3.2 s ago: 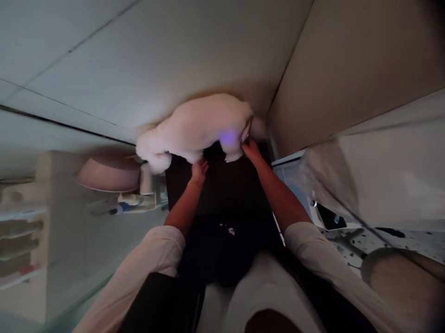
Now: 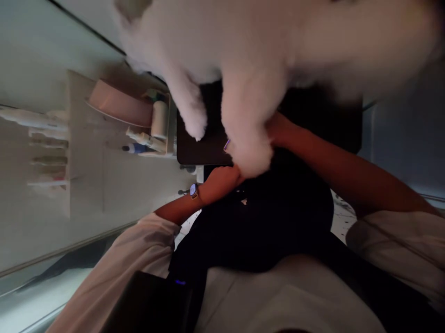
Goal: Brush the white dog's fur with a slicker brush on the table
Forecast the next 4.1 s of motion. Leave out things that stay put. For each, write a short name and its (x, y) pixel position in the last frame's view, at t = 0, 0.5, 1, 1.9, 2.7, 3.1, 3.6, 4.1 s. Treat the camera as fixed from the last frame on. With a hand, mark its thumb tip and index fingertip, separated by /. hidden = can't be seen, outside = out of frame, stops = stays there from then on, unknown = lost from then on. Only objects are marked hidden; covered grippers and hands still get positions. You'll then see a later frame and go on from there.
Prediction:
slicker brush: (261, 148) (260, 165) (225, 156) (197, 139) (210, 137) (206, 155) (226, 135) (239, 128)
fluffy white dog: (240, 51) (223, 46) (172, 42) (184, 52) (196, 75) (195, 71) stops
left hand: (243, 176)/(237, 173) (226, 151)/(225, 165) (177, 132)/(168, 155) (178, 144)/(164, 166) (183, 135)/(169, 153) (183, 131)/(168, 148) (181, 122)/(171, 140) (185, 125)/(171, 142)

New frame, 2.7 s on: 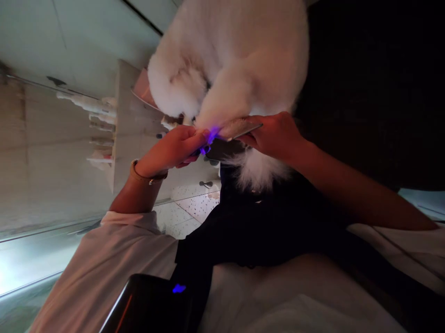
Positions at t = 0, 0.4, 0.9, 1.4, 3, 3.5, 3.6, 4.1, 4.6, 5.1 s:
slicker brush: (242, 133) (233, 152) (261, 132) (279, 125) (284, 105) (347, 42) outside outside outside outside
fluffy white dog: (240, 60) (240, 55) (242, 51) (244, 55) (297, 60) (296, 58) (302, 43) (302, 40) (294, 50) (297, 44)
left hand: (213, 132)/(196, 151) (213, 129)/(196, 148) (213, 119)/(200, 140) (217, 123)/(199, 142) outside unknown
right hand: (236, 133)/(241, 125) (244, 149)/(243, 144) (254, 141)/(255, 145) (261, 133)/(256, 138) (282, 102)/(275, 127) (328, 56)/(303, 93) (363, 13)/(329, 60) outside/(335, 51) outside/(343, 41) outside/(350, 37)

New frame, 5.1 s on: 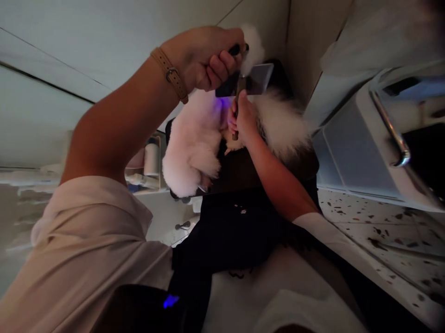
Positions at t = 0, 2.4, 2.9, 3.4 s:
slicker brush: (243, 82) (252, 147) (257, 152) (240, 146)
fluffy white dog: (205, 120) (205, 105) (217, 108) (218, 111)
left hand: (247, 58)/(236, 60) (284, 72)/(276, 87) (263, 136)/(263, 139) (246, 147)/(252, 145)
right hand: (236, 94)/(230, 114) (256, 163)/(259, 166) (265, 160)/(271, 164) (247, 154)/(253, 163)

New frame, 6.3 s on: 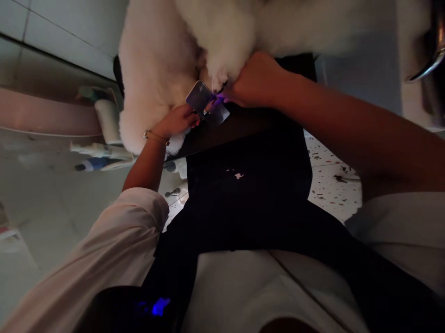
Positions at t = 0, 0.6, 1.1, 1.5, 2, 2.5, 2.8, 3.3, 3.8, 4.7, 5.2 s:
slicker brush: (209, 104) (211, 102) (210, 107) (256, 90) (225, 111) (223, 120) (264, 89) (224, 5) outside outside (222, 85)
fluffy white dog: (181, 46) (182, 45) (182, 40) (184, 47) (185, 51) (181, 53) (181, 50) (179, 40) (181, 38) (186, 38) (181, 32)
left hand: (198, 116)/(197, 121) (202, 118)/(199, 124) (198, 123)/(198, 128) (196, 124)/(196, 129) (202, 126)/(201, 130) (204, 127)/(208, 129) (205, 126)/(207, 131) (204, 129)/(213, 125) (200, 124)/(206, 122) (236, 99)/(230, 96) (245, 116)/(242, 117)
right hand: (228, 93)/(229, 85) (236, 95)/(237, 86) (236, 97)/(230, 90) (272, 76)/(277, 69) (240, 109)/(240, 101) (246, 109)/(250, 104) (276, 84)/(276, 73) (231, 35)/(236, 52) outside/(267, 11) (255, 7)/(246, 8) (227, 82)/(225, 75)

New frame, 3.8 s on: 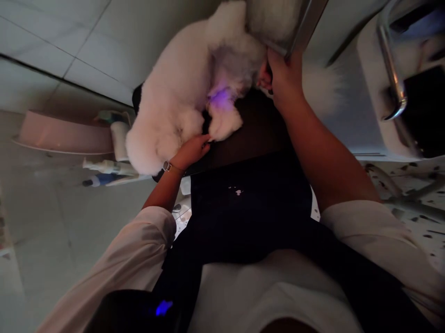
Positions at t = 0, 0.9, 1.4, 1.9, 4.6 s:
slicker brush: (285, 28) (255, 51) (228, 114) (254, 122) (222, 98)
fluffy white dog: (195, 79) (199, 79) (196, 75) (198, 70) (198, 76)
left hand: (206, 145)/(212, 143) (240, 125)/(234, 122) (248, 140)/(245, 140) (218, 111)/(230, 89) (218, 131)/(216, 132)
right hand: (271, 41)/(266, 67) (257, 64)/(249, 62) (233, 112)/(231, 107) (265, 125)/(268, 120) (233, 115)/(230, 112)

